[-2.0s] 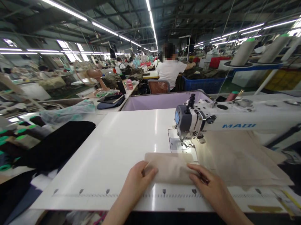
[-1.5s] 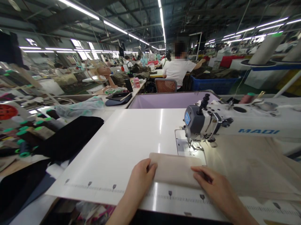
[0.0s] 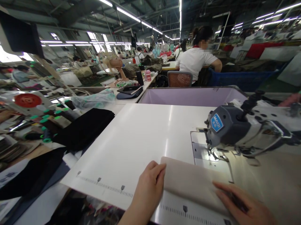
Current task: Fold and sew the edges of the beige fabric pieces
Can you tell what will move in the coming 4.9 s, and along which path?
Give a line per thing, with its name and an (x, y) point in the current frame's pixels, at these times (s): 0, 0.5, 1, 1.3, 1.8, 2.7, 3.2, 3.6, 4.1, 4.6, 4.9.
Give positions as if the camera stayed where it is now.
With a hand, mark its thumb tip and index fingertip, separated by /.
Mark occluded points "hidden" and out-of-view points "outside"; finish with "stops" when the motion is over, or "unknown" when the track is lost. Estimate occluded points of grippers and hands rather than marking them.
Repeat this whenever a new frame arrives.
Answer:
beige fabric piece: (192, 183) (192, 183) (191, 183) (189, 179) (192, 178) (190, 178) (200, 164) (204, 156) (203, 155) (203, 154) (201, 147)
dark thread snips: (237, 201) (234, 199) (232, 198) (231, 197) (237, 196) (232, 191) (219, 191) (217, 185) (217, 183) (217, 178) (217, 186)
left hand: (163, 169)/(170, 168) (163, 168)/(169, 170) (162, 167)/(169, 172) (162, 167)/(168, 163) (161, 168)/(171, 162) (160, 170)/(170, 163) (198, 154)/(191, 144) (203, 150)/(205, 138) (202, 148)/(202, 137) (202, 146)/(202, 136) (211, 171)/(212, 169)

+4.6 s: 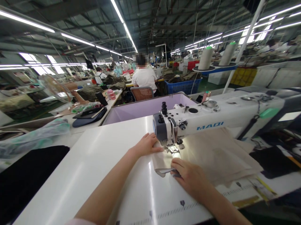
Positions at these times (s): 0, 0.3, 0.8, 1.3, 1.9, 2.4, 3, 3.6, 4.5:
beige fabric piece: (164, 156) (160, 152) (157, 143) (155, 138) (146, 170) (146, 164) (144, 148) (149, 179) (148, 171)
dark thread snips: (176, 173) (177, 180) (173, 167) (174, 169) (181, 180) (178, 174) (176, 170) (182, 175) (183, 190)
left hand: (163, 150)/(162, 141) (169, 169)/(171, 167) (167, 164)/(169, 161) (164, 158)/(168, 152) (171, 183)/(175, 170) (172, 178)/(173, 167) (167, 158)/(167, 152) (154, 163)/(161, 160) (171, 175)/(176, 164)
right hand: (176, 173)/(171, 170) (179, 178)/(170, 168) (174, 166)/(170, 163) (175, 169)/(171, 165) (184, 180)/(173, 171) (181, 174)/(174, 171) (178, 171)/(172, 168) (184, 175)/(177, 167) (187, 192)/(176, 184)

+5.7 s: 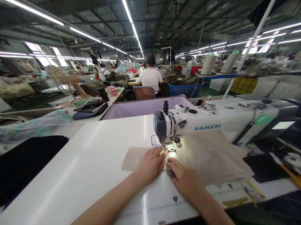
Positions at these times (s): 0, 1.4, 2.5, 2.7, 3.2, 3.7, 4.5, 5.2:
beige fabric piece: (144, 157) (143, 143) (143, 143) (143, 145) (142, 161) (143, 159) (144, 159) (145, 150)
dark thread snips: (171, 173) (170, 171) (171, 172) (171, 172) (172, 177) (171, 174) (172, 177) (168, 164)
left hand: (165, 161)/(168, 153) (160, 156)/(165, 150) (160, 156)/(164, 148) (160, 158)/(163, 148) (162, 168)/(167, 157) (162, 166)/(166, 155) (163, 173)/(169, 164) (162, 165)/(167, 161)
right hand: (174, 173)/(165, 166) (173, 171)/(165, 164) (173, 172)/(165, 164) (173, 172)/(167, 169) (176, 177)/(167, 172) (174, 174)/(166, 168) (174, 175)/(166, 167) (172, 164)/(165, 159)

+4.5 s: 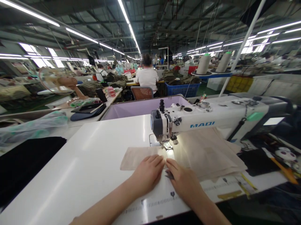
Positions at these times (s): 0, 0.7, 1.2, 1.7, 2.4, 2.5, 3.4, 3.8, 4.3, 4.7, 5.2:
beige fabric piece: (142, 157) (143, 148) (143, 144) (142, 143) (142, 143) (141, 144) (161, 174) (160, 167) (154, 166) (148, 143) (147, 121)
dark thread snips: (169, 174) (166, 162) (167, 164) (168, 166) (167, 167) (167, 167) (168, 169) (168, 164) (172, 175) (178, 171) (198, 167)
left hand: (161, 170)/(167, 162) (160, 162)/(165, 158) (159, 158)/(164, 153) (160, 157)/(164, 150) (159, 156)/(164, 150) (160, 157)/(163, 152) (161, 166)/(165, 159) (160, 160)/(162, 154) (154, 164)/(157, 152) (146, 165)/(150, 154) (150, 159)/(153, 150)
right hand: (172, 172)/(164, 165) (169, 162)/(163, 157) (170, 165)/(164, 157) (171, 166)/(164, 160) (171, 168)/(164, 160) (171, 167)/(164, 160) (173, 170)/(164, 164) (171, 165)/(162, 159) (174, 174)/(170, 174) (180, 171)/(175, 169) (192, 165)/(195, 169)

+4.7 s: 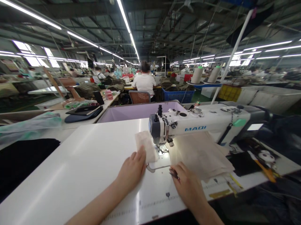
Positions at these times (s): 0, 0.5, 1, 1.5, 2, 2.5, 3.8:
beige fabric piece: (146, 146) (146, 125) stops
beige fabric piece: (200, 154) (199, 152) (202, 151) (201, 152) (202, 154) (164, 180) (147, 175)
dark thread snips: (174, 173) (193, 170) (201, 171) (200, 170) (203, 164) (167, 198) (175, 179)
left hand: (144, 167)/(147, 157) (147, 162)/(150, 154) (147, 162)/(150, 153) (147, 162)/(150, 153) (146, 162)/(150, 154) (150, 195)/(162, 192) (129, 176)/(126, 182)
right hand: (176, 173)/(171, 171) (187, 168)/(190, 171) (191, 167)/(190, 173) (193, 167)/(189, 170) (198, 164)/(193, 164) (161, 201)/(158, 202) (165, 178)/(163, 177)

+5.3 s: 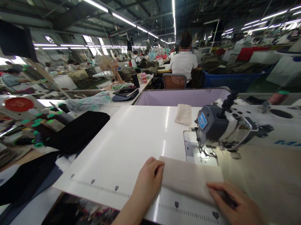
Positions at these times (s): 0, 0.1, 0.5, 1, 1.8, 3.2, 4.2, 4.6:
beige fabric piece: (189, 178) (189, 178) (188, 177) (187, 176) (189, 177) (196, 154) (194, 143) (190, 133)
dark thread snips: hidden (226, 198) (232, 195) (230, 193) (219, 192) (206, 176) (204, 171) (205, 167)
left hand: (162, 165)/(167, 169) (162, 165)/(167, 168) (163, 163)/(166, 165) (164, 162)/(165, 165) (163, 167)/(171, 165) (196, 148)/(196, 137) (202, 169)/(204, 168) (197, 156)/(202, 155)

